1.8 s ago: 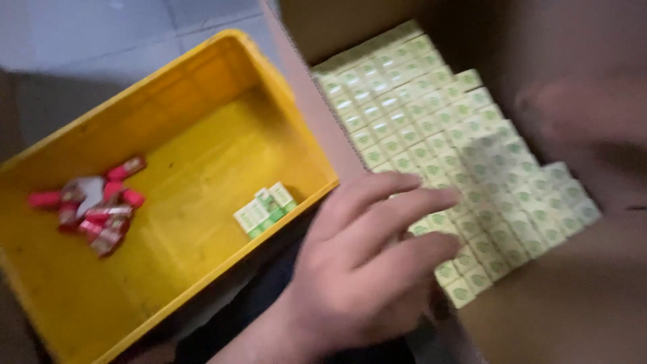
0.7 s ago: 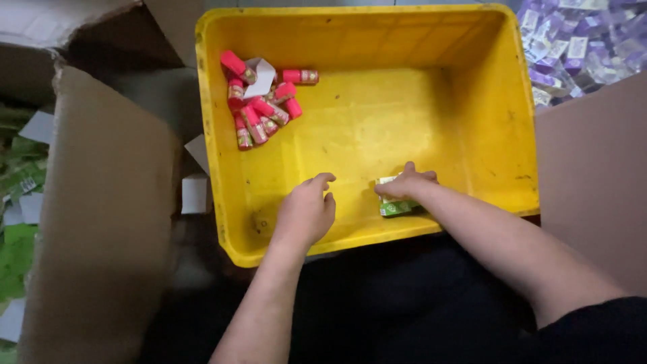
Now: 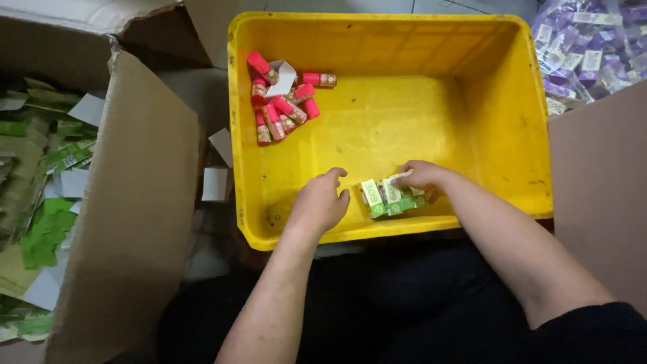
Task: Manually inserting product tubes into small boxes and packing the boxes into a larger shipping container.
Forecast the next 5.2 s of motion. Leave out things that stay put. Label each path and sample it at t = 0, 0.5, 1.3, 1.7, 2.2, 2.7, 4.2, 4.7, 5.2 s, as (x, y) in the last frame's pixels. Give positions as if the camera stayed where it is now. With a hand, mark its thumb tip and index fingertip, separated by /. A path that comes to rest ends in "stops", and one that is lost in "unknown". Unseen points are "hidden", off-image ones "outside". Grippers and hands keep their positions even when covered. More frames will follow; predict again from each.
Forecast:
small green and cream box: (405, 197) (374, 188) (464, 263) (493, 323) outside outside hidden hidden hidden
small green and cream box: (418, 194) (394, 164) (507, 270) (519, 316) outside outside hidden hidden hidden
pair of small green and cream boxes: (381, 198) (381, 198) (381, 198) (381, 198) (381, 198) (381, 198) (381, 198) (385, 191) outside
left hand: (345, 193)/(343, 174) (382, 202)/(372, 151) (466, 280)/(465, 245) (472, 322)/(488, 301) outside outside outside (403, 192)/(365, 159) outside
right hand: (393, 184)/(402, 174) (382, 181)/(406, 144) (519, 300)/(544, 271) (525, 349)/(555, 319) outside outside (635, 190)/(621, 186) unknown

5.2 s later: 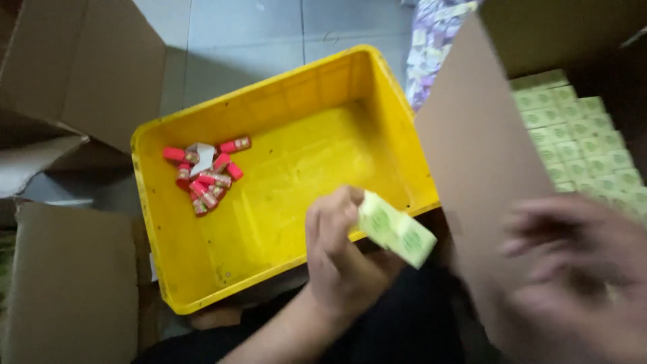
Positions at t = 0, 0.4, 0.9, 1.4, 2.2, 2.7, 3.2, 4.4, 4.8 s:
pair of small green and cream boxes: (394, 230) (474, 319) outside (574, 97) (576, 77) (566, 88) hidden hidden hidden
cardboard box of flat green cartons: (61, 288) (61, 288) (61, 288) (61, 288) (61, 288) (61, 288) (61, 288) outside outside
left hand: (404, 228)/(352, 210) (445, 301)/(453, 306) (428, 313)/(414, 290) (413, 310)/(410, 303) (408, 314)/(411, 303) (411, 311)/(417, 300) (282, 299)/(276, 279) outside outside
right hand: (483, 318)/(486, 208) (466, 346)/(467, 279) outside (579, 99)/(568, 83) (585, 65)/(587, 57) (559, 89)/(602, 80) outside/(507, 351) (218, 300)/(201, 284) outside

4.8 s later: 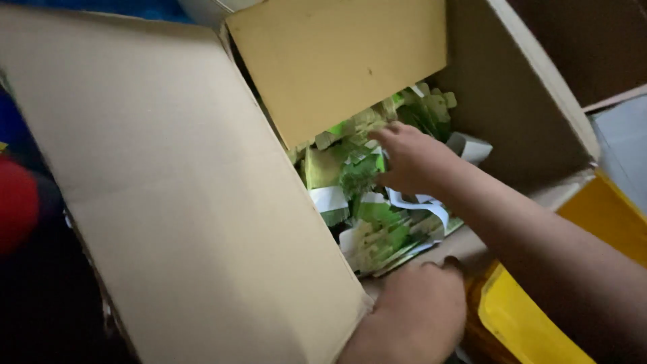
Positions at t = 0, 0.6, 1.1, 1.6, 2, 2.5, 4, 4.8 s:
bunch of flat green cartons: (427, 109) (427, 109) (408, 112) (427, 103) (525, 69) outside (575, 341) outside
cardboard box of flat green cartons: (339, 177) (345, 171) (345, 174) (347, 175) (345, 166) (431, 166) (456, 195) (456, 195)
left hand: (445, 287)/(446, 283) (441, 285)/(446, 284) (458, 298)/(448, 285) (445, 292)/(448, 279) (436, 295)/(440, 289) (465, 301)/(484, 264) (597, 338)/(600, 316) outside
right hand: (380, 186)/(365, 139) (393, 128)/(385, 108) (413, 127)/(432, 113) (442, 121)/(444, 116) (553, 89)/(578, 57) outside (597, 355)/(592, 348) (598, 363)/(593, 340)

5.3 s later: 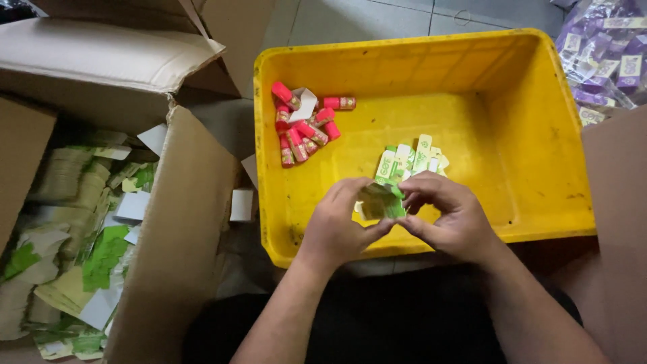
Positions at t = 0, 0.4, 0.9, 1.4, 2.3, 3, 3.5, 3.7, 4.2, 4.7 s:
green and cream folding carton: (382, 200) (386, 208) (390, 220) (396, 210) (392, 205) (400, 209) (395, 210) (388, 206) stops
left hand: (395, 217)/(372, 179) (390, 217)/(388, 209) (400, 246)/(396, 202) (397, 238)/(392, 188) (396, 222)/(392, 197) (401, 223)/(402, 218) (400, 219)/(399, 223) (394, 214)/(393, 220) (392, 210)/(389, 212) (384, 225)/(391, 200)
right hand: (399, 218)/(399, 183) (402, 199)/(400, 202) (387, 216)/(391, 218) (403, 210)/(402, 211) (401, 220)/(399, 212) (421, 213)/(415, 202) (404, 219)/(412, 214) (401, 227)/(401, 219) (395, 217)/(387, 212) (391, 227)/(386, 181)

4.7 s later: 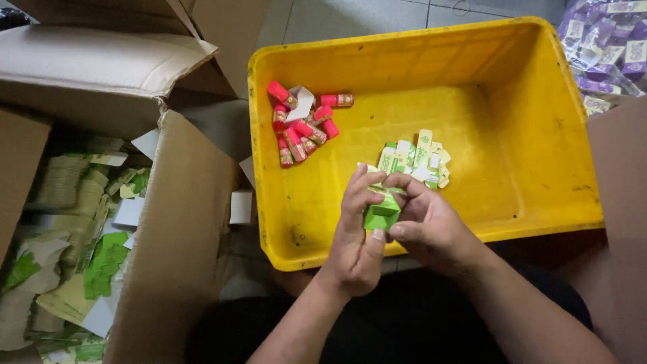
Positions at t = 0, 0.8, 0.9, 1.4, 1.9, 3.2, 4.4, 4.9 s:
green and cream folding carton: (381, 205) (380, 186) (382, 189) (498, 185) stops
green and cream folding carton: hidden hidden hidden hidden hidden (382, 205) (385, 207) (396, 210)
left hand: (380, 228)/(387, 202) (373, 206)/(353, 180) (375, 206)/(355, 181) (350, 192)/(334, 167) (345, 193)/(336, 172) (385, 239)/(377, 177) (400, 223)/(390, 187) (401, 226)/(409, 221)
right hand: (389, 229)/(383, 181) (387, 210)/(398, 159) (390, 206)/(392, 170) (402, 177)/(425, 160) (394, 176)/(390, 170) (372, 257)/(365, 199) (390, 221)/(395, 211) (419, 211)/(407, 195)

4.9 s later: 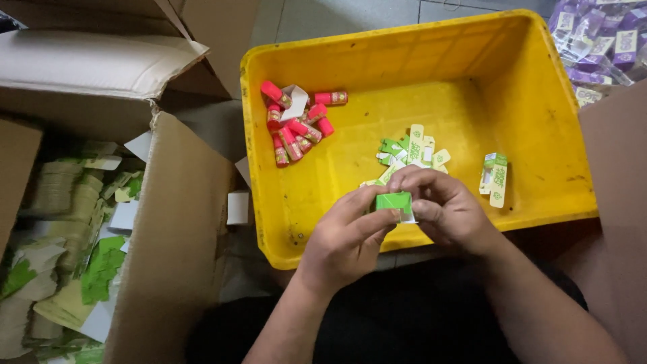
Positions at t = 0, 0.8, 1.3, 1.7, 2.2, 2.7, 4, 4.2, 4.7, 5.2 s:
green and cream folding carton: (392, 205) (387, 204) (391, 206) (388, 198) (371, 193) (392, 199) (391, 194) (385, 176) (442, 139) hidden
left hand: (397, 220)/(404, 215) (391, 215)/(384, 209) (398, 215)/(400, 204) (396, 229)/(397, 197) (364, 212)/(372, 211) (404, 235)/(393, 191) (400, 232)/(390, 193) (386, 209)/(376, 186) (388, 205)/(364, 176) (361, 194)/(353, 178)
right hand: (415, 206)/(403, 190) (396, 212)/(397, 203) (400, 211)/(401, 175) (385, 220)/(383, 181) (376, 228)/(381, 191) (408, 216)/(396, 173) (395, 209)/(390, 169) (385, 204)/(376, 173) (427, 154)/(448, 128) (410, 161)/(439, 153)

